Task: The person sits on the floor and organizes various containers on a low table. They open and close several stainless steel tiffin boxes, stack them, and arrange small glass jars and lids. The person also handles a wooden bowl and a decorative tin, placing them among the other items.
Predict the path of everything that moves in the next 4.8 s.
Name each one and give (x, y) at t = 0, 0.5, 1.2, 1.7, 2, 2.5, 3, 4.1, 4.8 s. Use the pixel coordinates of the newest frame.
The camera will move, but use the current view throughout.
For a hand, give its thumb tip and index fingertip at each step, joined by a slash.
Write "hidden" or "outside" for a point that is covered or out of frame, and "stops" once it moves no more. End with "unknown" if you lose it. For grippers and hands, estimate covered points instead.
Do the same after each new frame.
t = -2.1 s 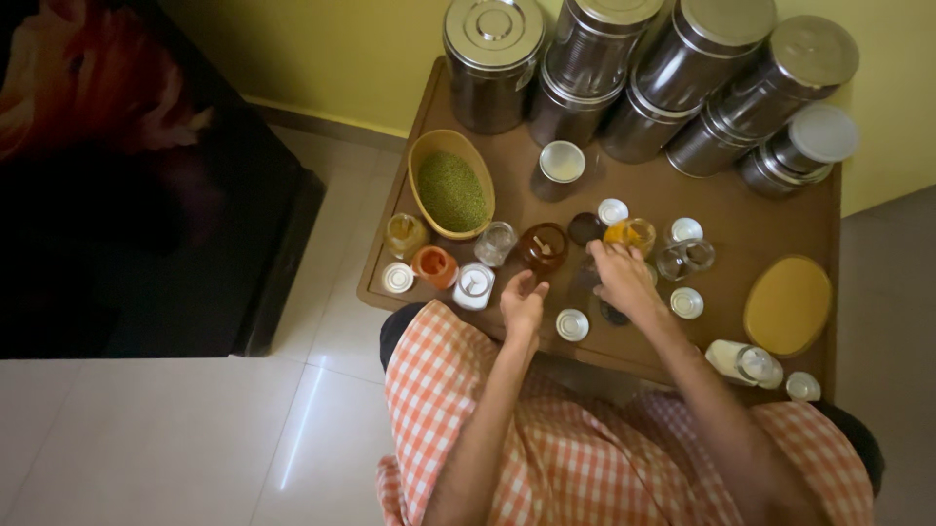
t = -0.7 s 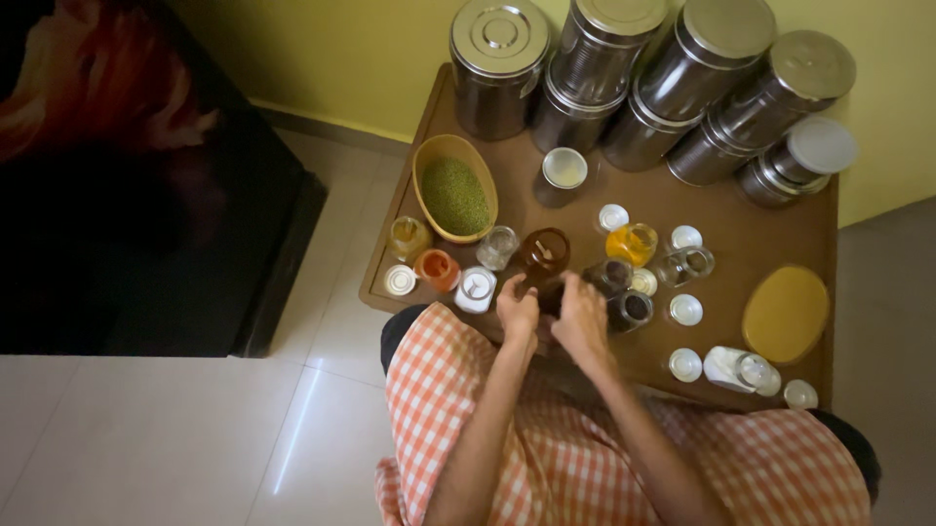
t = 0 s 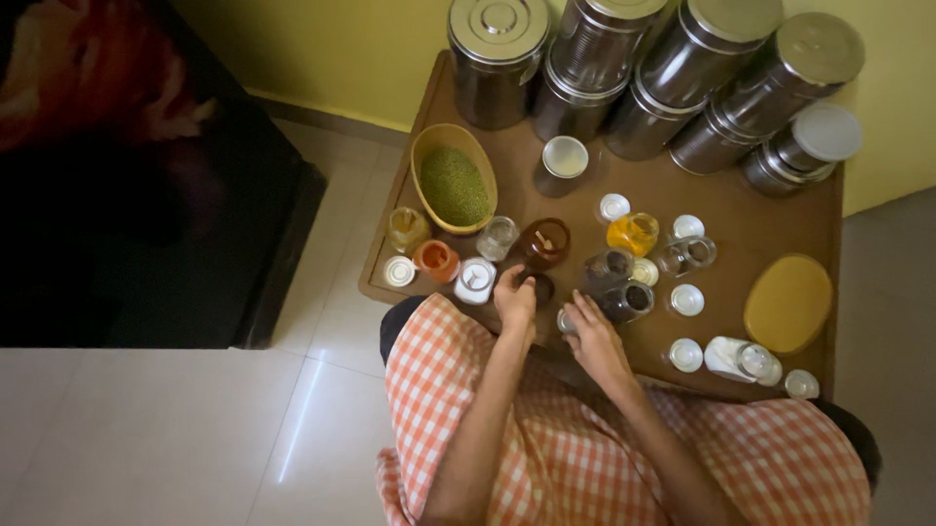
dark brown screw cap: (540, 289) (540, 289) (548, 304) (586, 279) (579, 242) (550, 237) (578, 265) stops
amber plastic jar: (544, 243) (544, 243) (544, 243) (544, 243) (544, 243) (541, 249) (561, 270) stops
round silver jar lid: (567, 320) (582, 326) (590, 328) stops
left hand: (532, 279)/(523, 267) (527, 278)/(522, 267) (531, 283)/(529, 272) (535, 285)/(533, 273) (534, 285)/(533, 272) (535, 286)/(534, 273) (568, 302)/(533, 252) (578, 297)/(550, 244) (575, 291)/(553, 243)
right hand: (570, 339)/(567, 305) (575, 340)/(580, 313) (538, 324)/(558, 279) (566, 286)/(587, 261) (568, 260)/(592, 248) (559, 261)/(536, 227) (581, 285)/(567, 248) (580, 290)/(586, 247) (568, 288)/(582, 243)

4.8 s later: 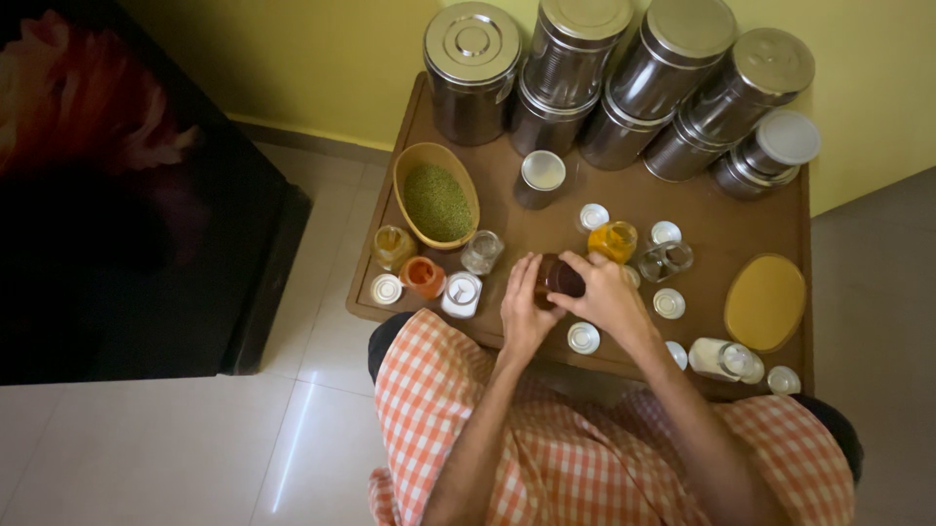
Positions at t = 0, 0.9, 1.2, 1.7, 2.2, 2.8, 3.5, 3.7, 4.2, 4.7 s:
dark brown screw cap: (565, 278) (560, 282) (559, 282) (560, 274) (590, 204) (561, 136) stops
amber plastic jar: (550, 283) (553, 296) (552, 295) (551, 290) (573, 223) (549, 157) stops
left hand: (561, 301)/(537, 255) (572, 323)/(547, 264) (572, 325)/(545, 265) (573, 307)/(538, 259) (559, 334)/(531, 286) (554, 356)/(535, 322) stops
right hand: (554, 298)/(565, 253) (555, 287)/(566, 270) (554, 284)/(565, 271) (545, 282)/(568, 250) (568, 213)/(606, 179) (544, 155)/(564, 131) (550, 150)/(574, 120) (552, 157)/(587, 120) (540, 181)/(602, 123) (534, 178)/(597, 129)

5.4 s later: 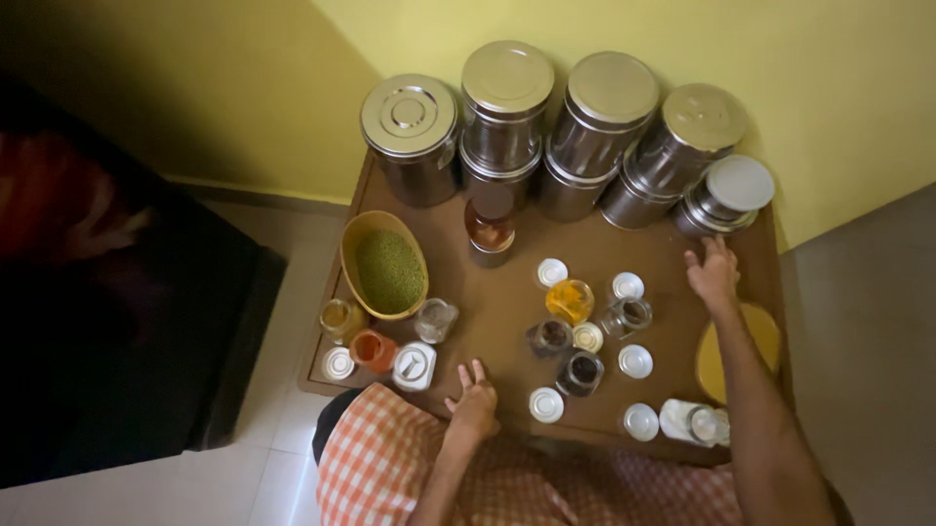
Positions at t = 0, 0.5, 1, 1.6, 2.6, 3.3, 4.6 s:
dark brown screw cap: (493, 200) (493, 200) (493, 200) (490, 204) (429, 152) (371, 9) outside
amber plastic jar: (490, 224) (490, 224) (490, 224) (487, 225) (436, 183) (389, 53) (388, 63)
small steel canister: (490, 251) (490, 251) (490, 251) (479, 250) (432, 217) (392, 113) (401, 107)
left hand: (491, 429)/(486, 385) (486, 422)/(486, 391) (494, 425)/(494, 401) (497, 424)/(497, 400) (501, 419)/(502, 398) (512, 400)/(511, 391) (501, 413)/(502, 393)
right hand: (685, 250)/(704, 232) (588, 248)/(614, 218) (478, 266)/(520, 212) (466, 247)/(508, 206) (417, 230)/(456, 161) (371, 109)/(416, 46) (395, 210)/(448, 131)

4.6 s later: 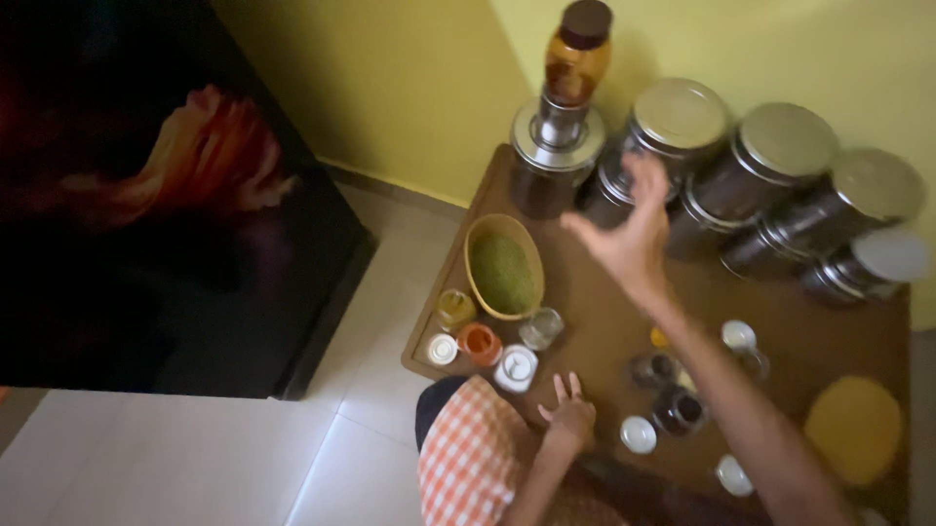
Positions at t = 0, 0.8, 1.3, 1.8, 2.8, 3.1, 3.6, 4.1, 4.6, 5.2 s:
oval gold and maroon lid: (854, 431) (854, 431) (854, 431) (854, 431) (852, 434) (852, 435) (814, 382) (615, 391) stops
oval tub of green lentils: (503, 267) (503, 267) (503, 267) (503, 267) (503, 267) (503, 267) (503, 267) (503, 267) (502, 277) (564, 272)
left hand: (583, 438)/(585, 418) (587, 446)/(572, 402) (589, 423)/(565, 386) (575, 401)/(555, 376) (569, 389)/(557, 372) (558, 381)/(549, 371) (555, 369)/(552, 358) (586, 400)/(581, 380) (581, 397)/(578, 375) (576, 388)/(571, 370)
right hand: (568, 220)/(651, 157) (772, 486)/(832, 484) (812, 478)/(861, 476) (830, 470)/(867, 470) (832, 453)/(886, 456) (847, 448)/(880, 446) (845, 423)/(854, 413) (636, 407)/(662, 389) (530, 298)/(553, 290) (605, 273)/(609, 262)

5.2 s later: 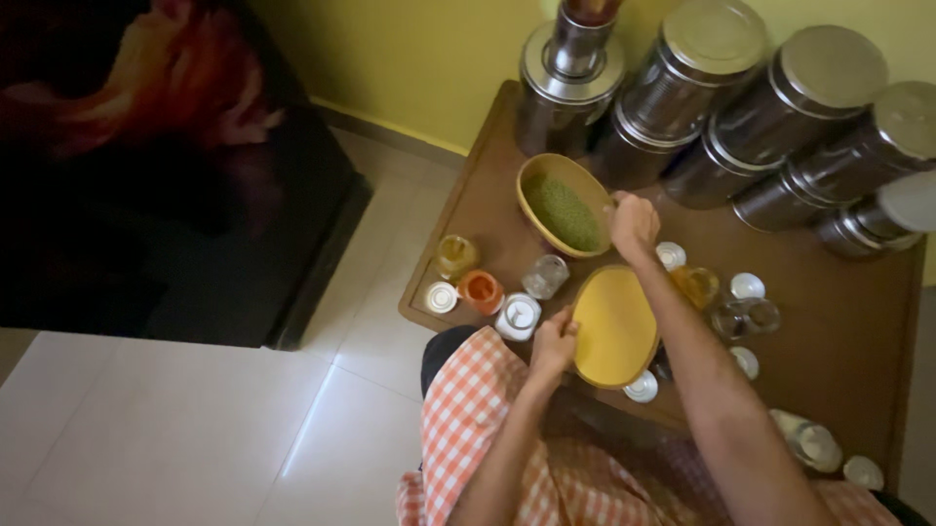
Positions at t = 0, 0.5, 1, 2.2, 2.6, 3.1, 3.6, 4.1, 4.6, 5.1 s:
oval gold and maroon lid: (613, 326) (615, 334) (627, 313) (608, 243) (608, 242) (608, 243) (603, 244) (596, 246) (640, 239) (703, 264)
oval tub of green lentils: (566, 206) (608, 235) (606, 251) (606, 251) (606, 251) (606, 251) (606, 251) (598, 256) (655, 262) (790, 346)
left hand: (573, 322)/(569, 305) (564, 312)/(576, 313) (576, 310)/(590, 308) (573, 307)/(574, 294) (575, 309)/(575, 293) (579, 310)/(578, 294) (578, 311)/(579, 292) (576, 309)/(575, 302) (572, 296)/(580, 293) (655, 303)/(646, 291)
right hand: (608, 209)/(613, 198) (648, 257)/(650, 251) (691, 295)/(674, 256) (560, 261)/(603, 213) (558, 258)/(601, 217) (558, 256)/(602, 218) (589, 251)/(599, 226) (630, 243)/(638, 250) (688, 235)/(690, 242) (728, 325)/(716, 300)

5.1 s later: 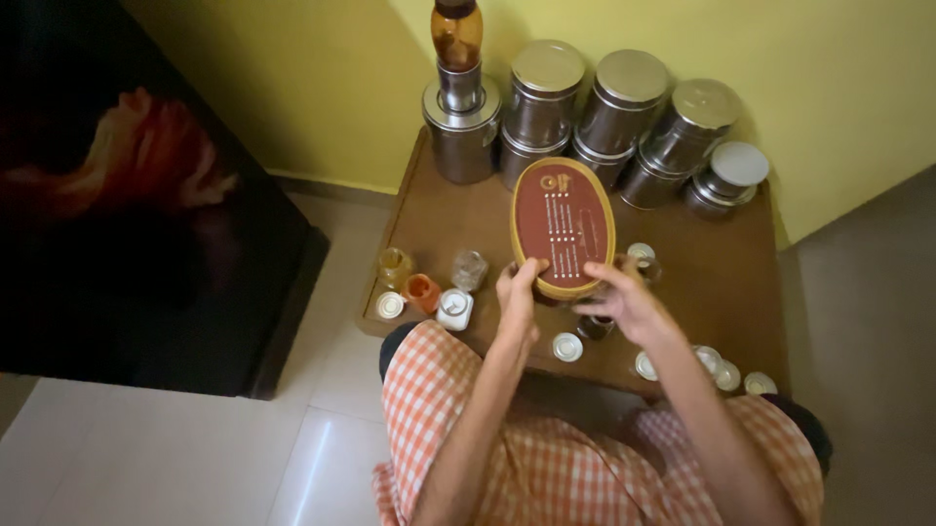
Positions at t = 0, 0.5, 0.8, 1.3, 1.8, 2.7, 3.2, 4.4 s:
oval gold and maroon lid: (563, 225) (590, 237) (589, 249) (589, 299) (622, 342) (638, 357) (625, 318) (585, 292)
oval tub of green lentils: (563, 237) (592, 252) (592, 265) (593, 303) (628, 277) (655, 309) (625, 286) (588, 304)
left hand: (539, 263)/(538, 259) (557, 278)/(556, 268) (557, 287)/(556, 278) (560, 267)/(556, 254) (599, 324)/(584, 266) (645, 356)/(623, 262) (593, 310)/(570, 278) (556, 286)/(579, 295)
right hand: (590, 266)/(588, 255) (607, 294)/(606, 267) (642, 271)/(616, 263) (617, 319)/(627, 278) (651, 308)/(648, 243) (641, 349)/(673, 270) (675, 276)/(678, 240) (636, 339)/(631, 310)

